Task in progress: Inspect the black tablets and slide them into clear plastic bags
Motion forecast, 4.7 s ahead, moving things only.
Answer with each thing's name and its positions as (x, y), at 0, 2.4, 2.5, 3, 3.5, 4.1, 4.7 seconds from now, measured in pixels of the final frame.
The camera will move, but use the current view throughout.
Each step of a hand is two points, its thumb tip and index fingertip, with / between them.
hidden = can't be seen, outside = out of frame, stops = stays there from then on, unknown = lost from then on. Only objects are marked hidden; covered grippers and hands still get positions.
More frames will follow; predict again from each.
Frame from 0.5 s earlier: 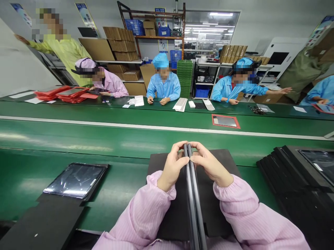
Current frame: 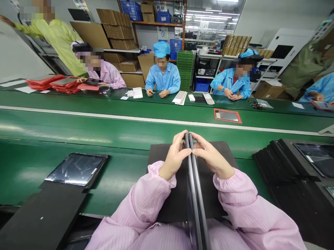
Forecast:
black tablet in clear plastic: (198, 189) (210, 185) (210, 184) (206, 189) (206, 184) (195, 146) (194, 173)
black tablet in clear plastic: (192, 189) (202, 184) (203, 183) (200, 188) (200, 183) hidden hidden
left hand: (190, 149)/(188, 132) (196, 159)/(195, 135) (195, 153)/(195, 134) (192, 152)/(193, 141) (191, 147)/(192, 139) (176, 144)/(186, 146) (183, 191)/(185, 176)
right hand: (191, 151)/(187, 134) (207, 155)/(201, 135) (206, 157)/(201, 138) (201, 159)/(198, 145) (202, 151)/(198, 137) (225, 156)/(229, 154) (213, 158)/(223, 170)

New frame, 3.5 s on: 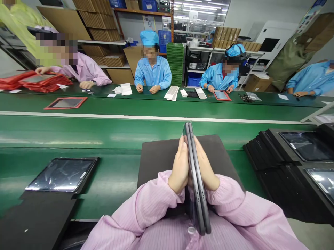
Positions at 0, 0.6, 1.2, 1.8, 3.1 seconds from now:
black tablet in clear plastic: (199, 178) (186, 142) (186, 168) (187, 173) (173, 172)
black tablet in clear plastic: (194, 178) hidden hidden hidden (215, 166)
left hand: (183, 143)/(184, 135) (167, 141)/(178, 142) (176, 187)/(178, 172) (177, 189)/(179, 174) (157, 188)/(157, 177)
right hand: (194, 146)/(190, 133) (215, 150)/(219, 147) (205, 153)/(214, 163) (195, 186)/(211, 194) (201, 158)/(205, 165)

